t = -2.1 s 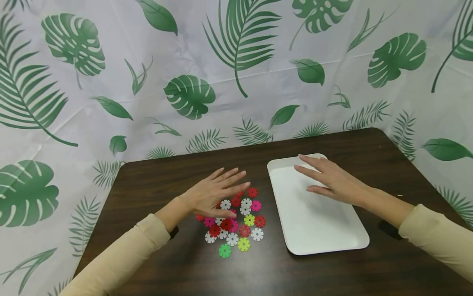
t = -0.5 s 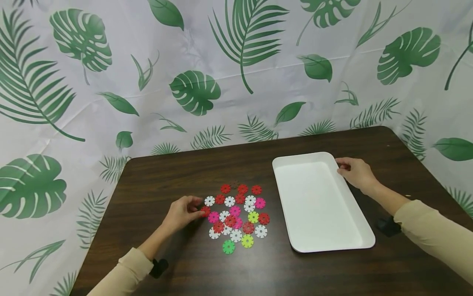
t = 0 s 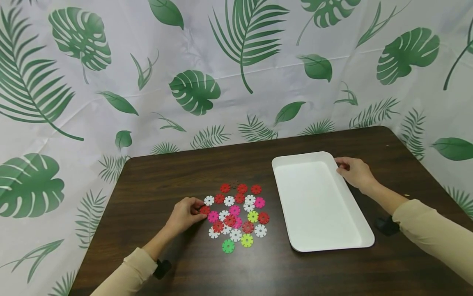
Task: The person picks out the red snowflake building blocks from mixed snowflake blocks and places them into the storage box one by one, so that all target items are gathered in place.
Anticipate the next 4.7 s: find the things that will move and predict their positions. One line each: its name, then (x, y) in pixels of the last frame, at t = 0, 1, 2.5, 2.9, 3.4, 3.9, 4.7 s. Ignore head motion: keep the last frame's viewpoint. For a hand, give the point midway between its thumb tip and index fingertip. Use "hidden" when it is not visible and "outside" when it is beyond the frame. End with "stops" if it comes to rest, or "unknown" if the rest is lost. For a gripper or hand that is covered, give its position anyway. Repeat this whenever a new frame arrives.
red snowflake block: (205, 210) (205, 211) (225, 190) (249, 178) (285, 168) (310, 165) (322, 168)
left hand: (207, 211) (207, 211) (224, 189) (251, 176) (285, 166) (310, 164) (321, 167)

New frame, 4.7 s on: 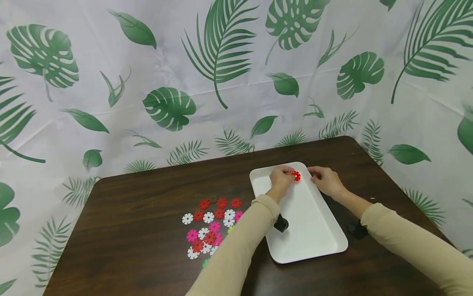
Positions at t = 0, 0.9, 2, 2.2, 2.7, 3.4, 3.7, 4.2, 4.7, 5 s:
left hand: (296, 175) (296, 176) (294, 176) (292, 174) (285, 175) (245, 180) (230, 187) (212, 195) (200, 200) (198, 205)

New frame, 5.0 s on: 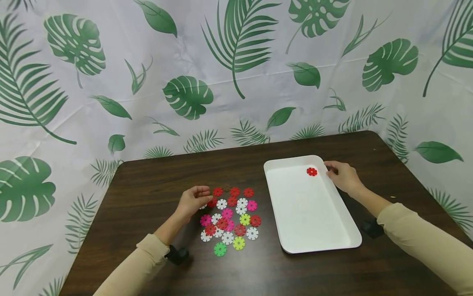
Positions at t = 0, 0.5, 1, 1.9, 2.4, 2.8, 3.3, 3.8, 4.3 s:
red snowflake block: (212, 202) (212, 202) (213, 201) (212, 202) (212, 202) (212, 202) (213, 201) (214, 199) (227, 186)
left hand: (212, 193) (213, 198) (214, 200) (216, 202) (216, 202) (216, 202) (217, 201) (217, 199) (231, 186)

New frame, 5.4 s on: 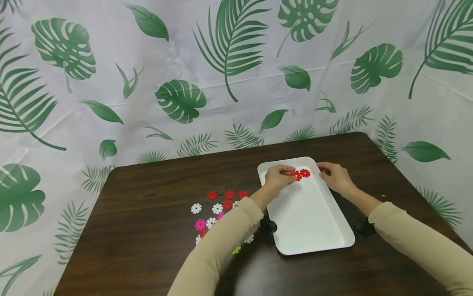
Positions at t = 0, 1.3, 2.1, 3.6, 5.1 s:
red snowflake block: (297, 176) (311, 184) stops
left hand: (298, 175) (312, 181) (311, 181) (302, 176) (234, 199)

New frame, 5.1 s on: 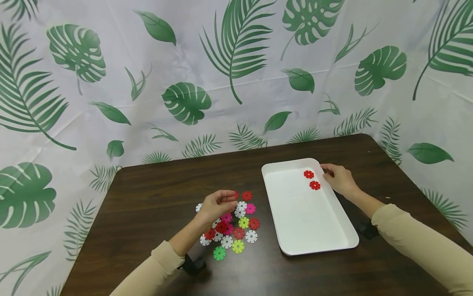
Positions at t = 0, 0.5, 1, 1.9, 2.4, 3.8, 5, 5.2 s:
left hand: (238, 199) (219, 213) (213, 223) (213, 231) (213, 233) (214, 233) (214, 232) (215, 229)

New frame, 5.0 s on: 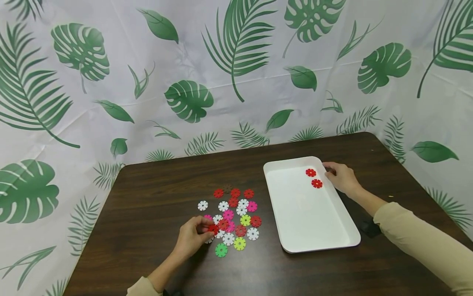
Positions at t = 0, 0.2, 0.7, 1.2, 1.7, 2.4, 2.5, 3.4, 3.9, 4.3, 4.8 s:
red snowflake block: (213, 229) (215, 227) (226, 214) (251, 203) (277, 195) (306, 194) (310, 195) (321, 193) (323, 195) stops
left hand: (216, 229) (217, 226) (229, 212) (254, 201) (279, 194) (308, 193) (312, 194) (323, 192) (326, 195) stops

